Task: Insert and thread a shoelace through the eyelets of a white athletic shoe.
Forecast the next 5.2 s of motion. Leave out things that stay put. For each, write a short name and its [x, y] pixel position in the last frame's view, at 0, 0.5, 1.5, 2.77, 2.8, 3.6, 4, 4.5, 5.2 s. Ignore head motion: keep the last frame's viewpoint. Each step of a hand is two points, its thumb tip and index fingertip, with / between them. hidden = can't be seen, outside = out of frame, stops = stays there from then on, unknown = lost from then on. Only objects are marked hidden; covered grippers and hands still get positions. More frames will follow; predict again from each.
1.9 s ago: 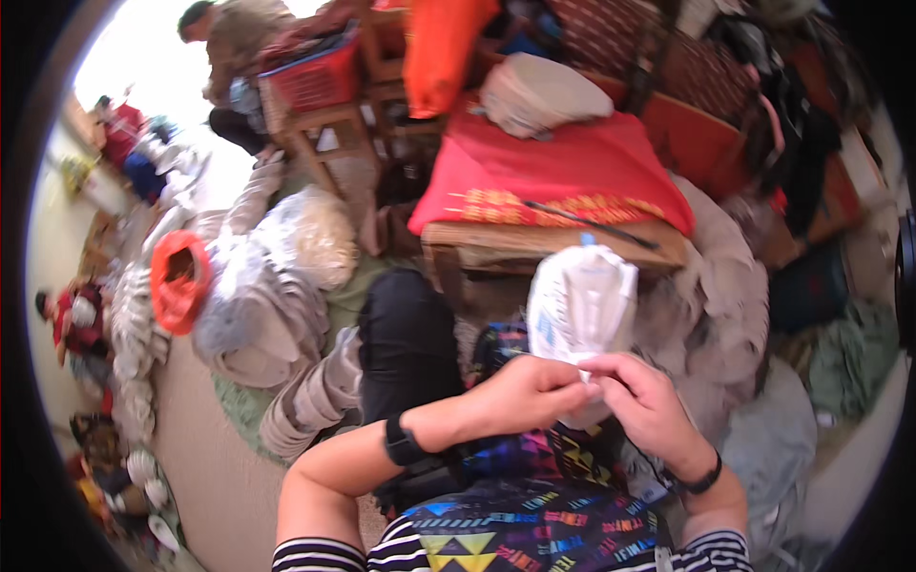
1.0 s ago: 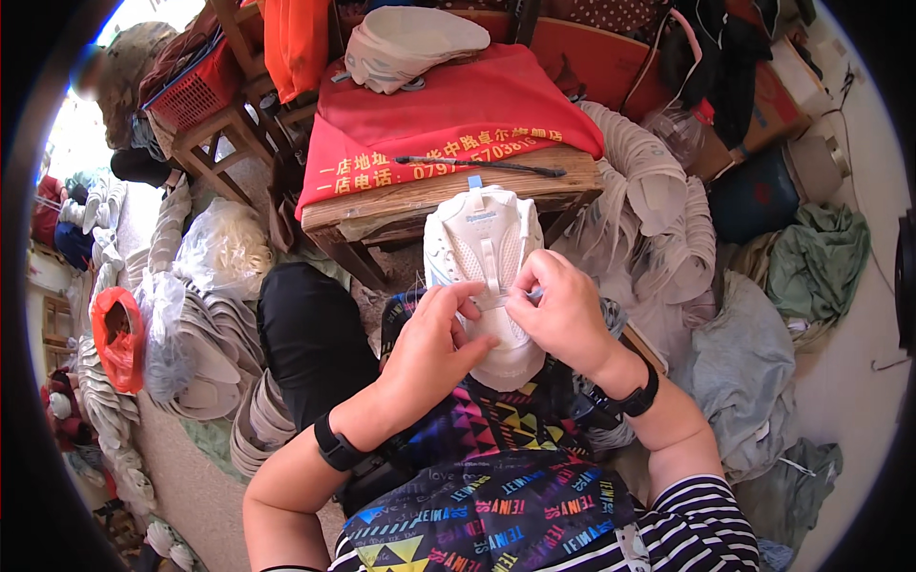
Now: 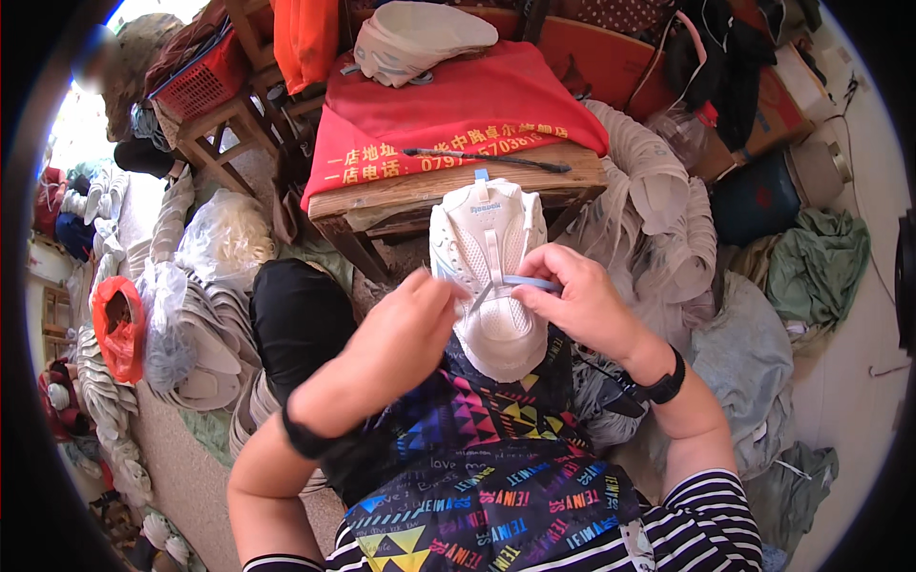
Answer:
light blue shoelace: [507, 282] [480, 287] [503, 281] [499, 281] [500, 281] [499, 289] [500, 285] stops
left hand: [457, 322]/[461, 313] [130, 366]/[140, 371] [149, 370]/[146, 362] [474, 298]/[474, 315] [473, 297]/[474, 314] [455, 311]/[469, 284] [462, 303]/[465, 287] [459, 298]/[457, 283] [464, 278]/[454, 280]
right hand: [522, 290]/[530, 278] [585, 316]/[585, 324] [726, 319]/[722, 312] [547, 281]/[540, 282] [547, 281]/[539, 282] [540, 279]/[529, 287] [537, 277]/[526, 295] [533, 271]/[522, 291] [536, 268]/[524, 287]

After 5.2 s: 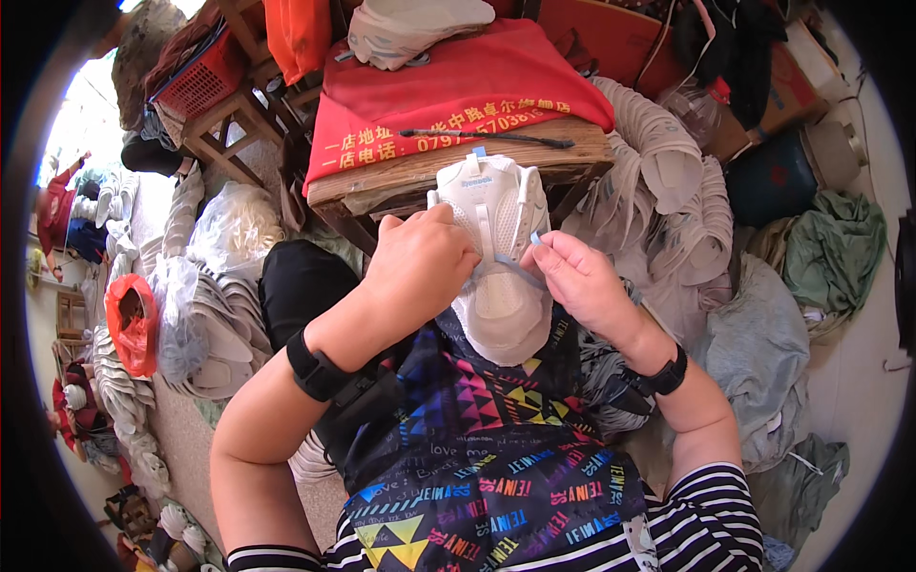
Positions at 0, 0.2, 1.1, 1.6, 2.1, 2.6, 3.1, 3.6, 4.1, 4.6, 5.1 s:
light blue shoelace: [498, 260] [499, 263] [499, 260] [501, 263] [494, 257] [507, 259] [517, 255] [505, 254] [504, 253] [516, 258] [497, 252]
left hand: [465, 258]/[454, 261] [474, 260]/[462, 263] [467, 256]/[457, 257] [470, 264]/[462, 265] [471, 242]/[467, 248] [493, 236]/[494, 236] [488, 245]/[495, 208] [491, 244]/[496, 226] [492, 239]/[493, 228] [495, 265]/[499, 233] [478, 252]/[480, 231]
right hand: [538, 247]/[526, 267] [532, 251]/[524, 272] [528, 259]/[525, 266] [529, 260]/[527, 282] [520, 269]/[532, 264] [547, 275]/[537, 243] [533, 262]/[533, 240] [533, 256]/[541, 244] [522, 245]/[534, 246] [536, 205]/[533, 218] [528, 226]/[515, 227]

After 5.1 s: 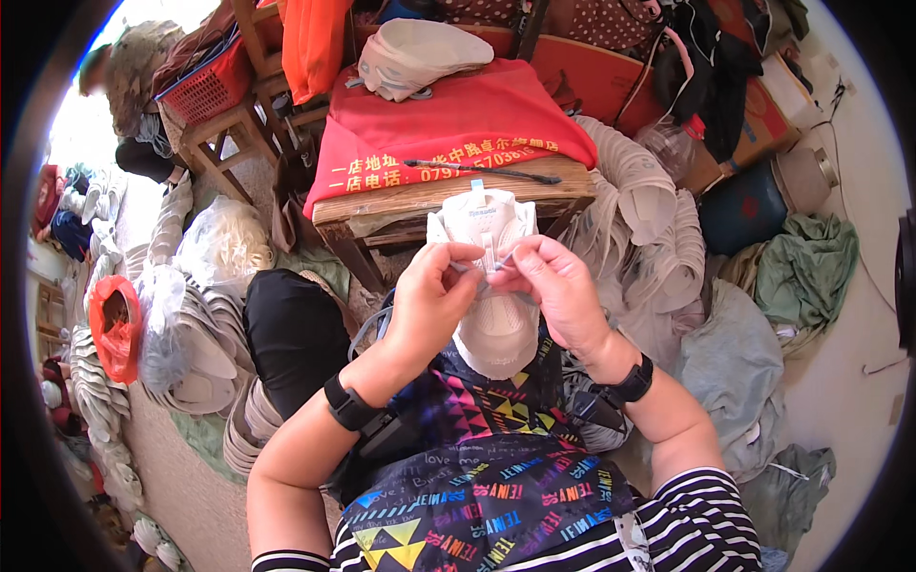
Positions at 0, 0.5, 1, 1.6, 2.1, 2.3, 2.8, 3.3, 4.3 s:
light blue shoelace: [491, 276] [488, 277] [480, 276] [497, 275] [589, 245] [522, 98] [469, 233] [497, 231] [516, 213]
left hand: [472, 276]/[475, 257] [467, 261]/[466, 239] [481, 281]/[478, 266] [489, 273]/[492, 257] [542, 332]/[553, 341] [448, 148]/[533, 265] [420, 87]/[482, 123] outside unknown
right hand: [520, 252]/[508, 254] [497, 279]/[500, 243] [499, 275]/[497, 260] [503, 254]/[500, 247] unknown

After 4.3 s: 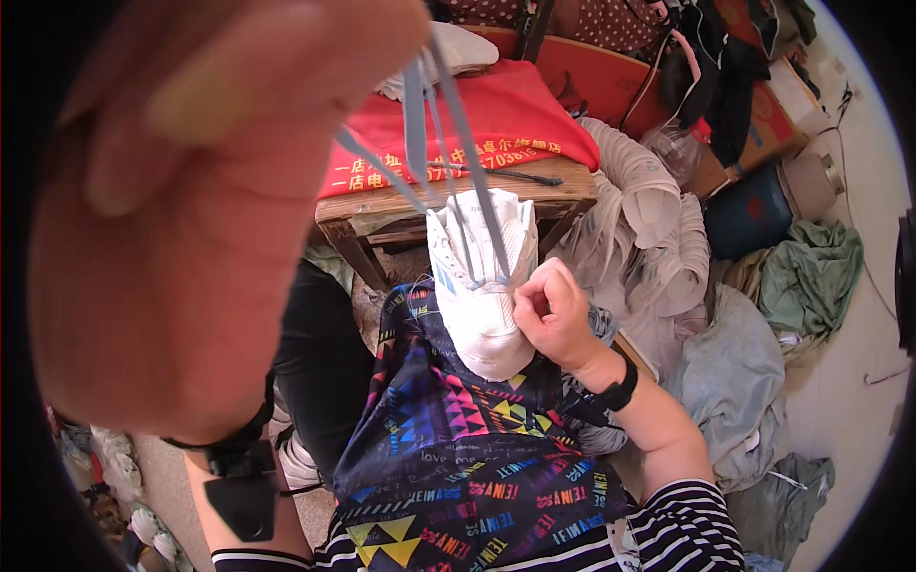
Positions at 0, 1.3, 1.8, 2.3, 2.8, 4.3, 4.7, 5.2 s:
light blue shoelace: [484, 222] [488, 280] [483, 280] [487, 285] [487, 285] [483, 283] [501, 283] [488, 283]
right hand: [516, 303]/[524, 298] [808, 194]/[805, 182] [626, 233]/[618, 221] [526, 278]/[527, 274] [514, 271]/[514, 255] [493, 266]/[503, 266] [524, 226]/[518, 238] [480, 227]/[479, 223]

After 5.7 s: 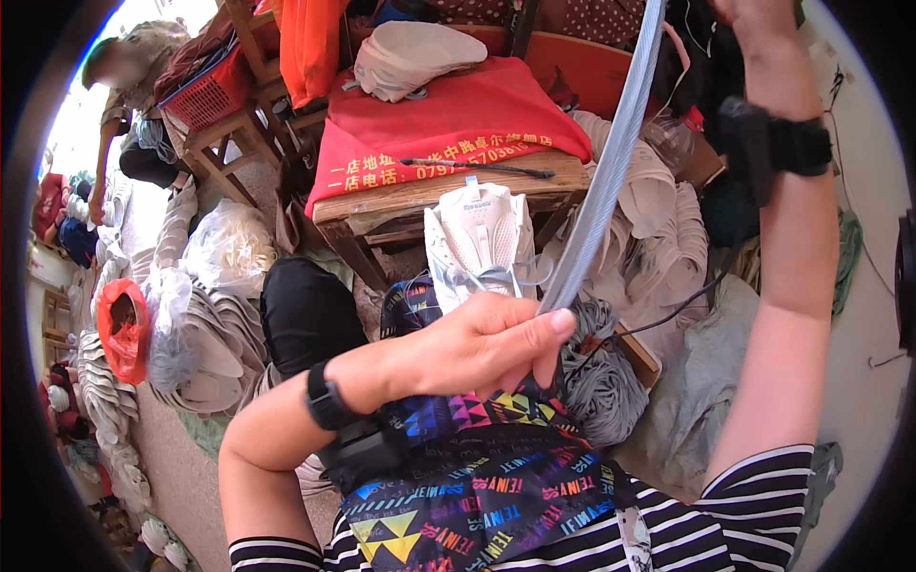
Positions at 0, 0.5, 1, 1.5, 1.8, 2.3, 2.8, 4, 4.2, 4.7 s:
light blue shoelace: [580, 243] [478, 268] [488, 259] [465, 234] [482, 244] [493, 260] [492, 261] [490, 269] stops
left hand: [561, 311]/[542, 365] [416, 136]/[433, 215] [426, 99]/[443, 194] outside/[420, 93] [259, 85]/[307, 70] [203, 240]/[212, 229] [136, 254]/[141, 244] [448, 266]/[447, 279] [449, 270]/[447, 285] [450, 269]/[447, 250]

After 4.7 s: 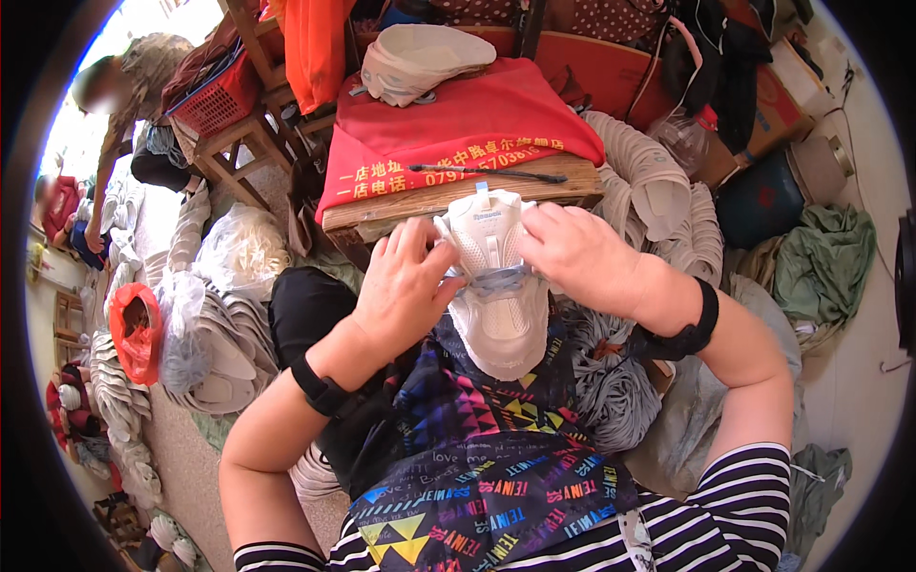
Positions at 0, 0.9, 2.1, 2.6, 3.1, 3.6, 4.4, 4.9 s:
left hand: [455, 278]/[452, 259] [469, 270]/[462, 271] [457, 276]/[460, 268] [460, 246]/[460, 227] [429, 186]/[455, 197] [234, 234]/[237, 244] [396, 246]/[406, 223] [432, 263]/[439, 265]
right hand: [545, 260]/[538, 250] [510, 256]/[524, 256] unknown

